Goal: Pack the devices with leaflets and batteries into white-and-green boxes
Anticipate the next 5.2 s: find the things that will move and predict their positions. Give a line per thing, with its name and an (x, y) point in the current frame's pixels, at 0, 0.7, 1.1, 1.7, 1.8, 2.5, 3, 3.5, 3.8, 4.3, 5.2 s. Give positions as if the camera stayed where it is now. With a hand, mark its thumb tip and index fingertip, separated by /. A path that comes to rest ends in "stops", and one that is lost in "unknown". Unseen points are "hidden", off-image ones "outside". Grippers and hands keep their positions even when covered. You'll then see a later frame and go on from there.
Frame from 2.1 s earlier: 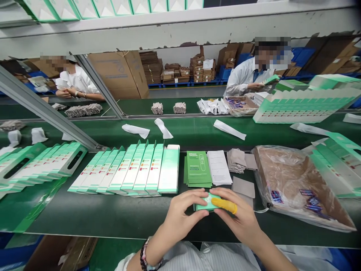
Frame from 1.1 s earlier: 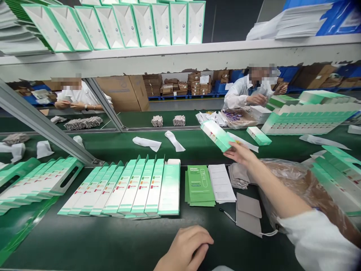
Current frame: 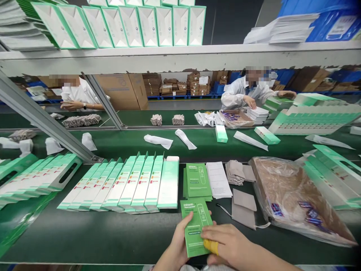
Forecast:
green leaflet: (197, 226) (210, 226) (231, 232) (232, 226) (231, 227) (231, 224) (227, 231) (209, 205) (211, 214) (250, 260) (189, 215)
white instruction sheet: (218, 179) (217, 198) (216, 227) (215, 226) (215, 227) (217, 227) (212, 237) (196, 199) (197, 202) (237, 251) (203, 230)
folded grey pouch: (248, 173) (248, 173) (248, 173) (249, 171) (249, 175) (247, 210) (213, 217) (198, 212) (199, 220) (231, 256) (202, 215)
device in white sleeve: (159, 141) (159, 141) (159, 141) (159, 141) (159, 141) (159, 141) (159, 141) (199, 139) (199, 139) (231, 209) (226, 230)
left hand: (194, 210)/(207, 215) (198, 204)/(217, 214) (214, 217)/(215, 209) (211, 211)/(212, 209) (213, 214)/(211, 207) (215, 212)/(213, 203) (213, 212)/(209, 194) (197, 212)/(198, 201) (197, 214)/(196, 202) (222, 252)/(237, 235) (202, 209)/(197, 198)
right hand: (211, 251)/(205, 237) (236, 219)/(227, 217) (219, 207)/(213, 190) (249, 171)/(245, 164) (247, 176)/(245, 168) (250, 193)/(245, 188) (211, 203)/(203, 190) (182, 137)/(184, 133) (197, 126)/(197, 129) (220, 166)/(227, 171) (222, 202)/(218, 182)

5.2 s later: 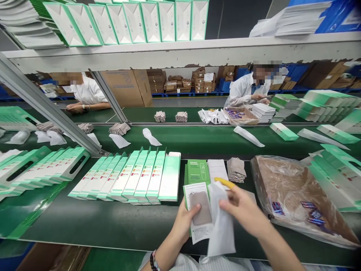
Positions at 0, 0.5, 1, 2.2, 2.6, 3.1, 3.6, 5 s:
white-and-green box: hidden hidden hidden (206, 213) (204, 216) (203, 216) (202, 220) (204, 209)
green leaflet: (187, 207) (211, 198) (211, 200) (209, 244) (257, 197) (225, 192) (207, 222) hidden
white instruction sheet: (200, 222) (199, 201) (198, 224) hidden (238, 224) hidden hidden hidden
device in white sleeve: (221, 221) (200, 208) (206, 207) (202, 247) (261, 222) (229, 201) (214, 209) (195, 202)
left hand: (200, 203)/(197, 192) (210, 209)/(201, 185) (192, 213)/(189, 185) (206, 242)/(195, 200) (198, 228)/(201, 202) (200, 224)/(201, 202) (218, 239)/(209, 200) (213, 223)/(196, 190)
right hand: (219, 196)/(217, 178) (207, 199)/(214, 179) (215, 191)/(223, 176) (213, 211)/(215, 187) (261, 184)/(257, 176) (228, 189)/(240, 175) (211, 227)/(209, 197) unknown

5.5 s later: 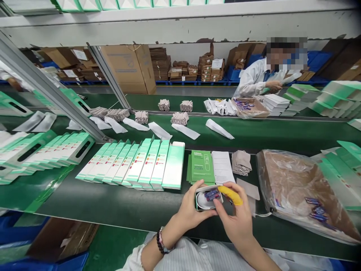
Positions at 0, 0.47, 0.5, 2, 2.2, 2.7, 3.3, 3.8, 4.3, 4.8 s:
white-and-green box: (209, 199) (209, 200) (208, 200) (208, 201) (204, 201) (203, 203) (209, 203) (210, 204) (208, 205) (209, 208)
purple battery pack: (213, 195) (206, 200) (205, 201) (211, 199) (211, 200) (210, 202) (208, 204) hidden hidden hidden
left hand: (216, 217)/(201, 181) (206, 217)/(203, 187) (206, 217)/(204, 187) (200, 206)/(204, 186) (196, 202)/(200, 183) (199, 206)/(204, 184) (207, 202)/(211, 194) (208, 219)/(207, 211) (204, 214)/(206, 211) (206, 219)/(207, 214)
right hand: (219, 199)/(221, 189) (209, 205)/(205, 198) (209, 205)/(204, 198) (216, 223)/(208, 212) (211, 215)/(198, 205) (213, 216)/(201, 216) (216, 203)/(214, 191) (217, 215)/(213, 199) (219, 213)/(214, 205) (220, 215)/(213, 210)

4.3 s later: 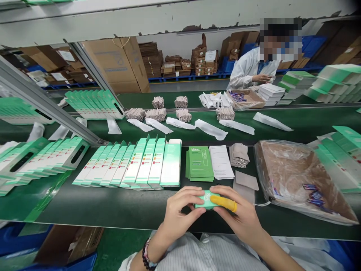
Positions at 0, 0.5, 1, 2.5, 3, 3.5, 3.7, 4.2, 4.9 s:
white-and-green box: (207, 200) (208, 203) (208, 204) (250, 114) stops
bundle of grey pouches: (183, 115) (183, 115) (183, 115) hidden hidden (257, 153) stops
grey drawstring pouch: (245, 186) (245, 186) (245, 186) (245, 186) (245, 186) (245, 186) (245, 186) (263, 200) (258, 208)
right hand: (219, 207)/(212, 200) (219, 210)/(212, 206) (216, 215)/(208, 203) unknown

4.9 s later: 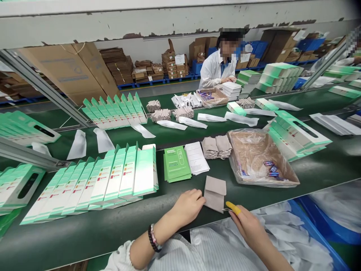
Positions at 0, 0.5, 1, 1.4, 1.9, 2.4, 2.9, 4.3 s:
grey drawstring pouch: (214, 193) (213, 189) (213, 195) (214, 197) (212, 192) (215, 193) (215, 179) (213, 178)
green leaflet: (177, 163) (177, 163) (177, 163) (177, 163) (177, 163) (177, 163) (177, 163) (195, 178)
white instruction sheet: (196, 158) (196, 158) (196, 158) (196, 158) (196, 158) (196, 158) (196, 158) (188, 187)
left hand: (204, 202)/(203, 204) (208, 201)/(212, 199) (210, 191)/(216, 188) (211, 185)/(216, 185) (207, 189)/(214, 184) (207, 195)/(211, 196) (188, 189)/(195, 178) (181, 182)/(181, 174)
right hand: (232, 213)/(228, 209) (216, 204)/(213, 198) (218, 213)/(211, 209) (219, 212)/(214, 209) (214, 193)/(211, 191) (226, 196)/(215, 189) (222, 184)/(216, 177) (214, 182)/(208, 176)

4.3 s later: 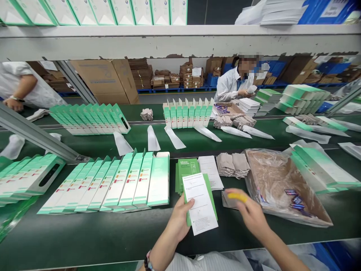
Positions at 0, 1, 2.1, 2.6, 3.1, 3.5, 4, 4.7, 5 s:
grey drawstring pouch: (230, 199) (203, 200) (195, 199) (196, 209) (213, 247) (207, 246) (193, 211) hidden hidden
green leaflet: (209, 194) (189, 195) (183, 195) (183, 204) (203, 231) (199, 230) (181, 198) (201, 193) (211, 189)
white instruction sheet: (200, 203) (202, 182) (198, 189) (202, 195) (227, 231) (223, 231) (192, 188) (206, 186) (197, 210)
device in white sleeve: (175, 138) (175, 138) (184, 127) (196, 158) hidden hidden (196, 240) (195, 208) (196, 221)
left hand: (197, 198)/(196, 188) (195, 189)/(195, 182) (189, 199)/(192, 193) (192, 205)/(193, 187) (211, 245)/(222, 230) (205, 242)/(218, 231) (193, 201)/(194, 192) (207, 207)/(193, 180) (196, 218)/(196, 192)
right hand: (232, 204)/(225, 195) (204, 197)/(205, 188) (186, 129)/(188, 128) (207, 124)/(210, 140) (199, 171)/(204, 174) (203, 191)/(197, 181) (211, 189)/(209, 176) (194, 203)/(201, 183) (211, 183)/(212, 178)

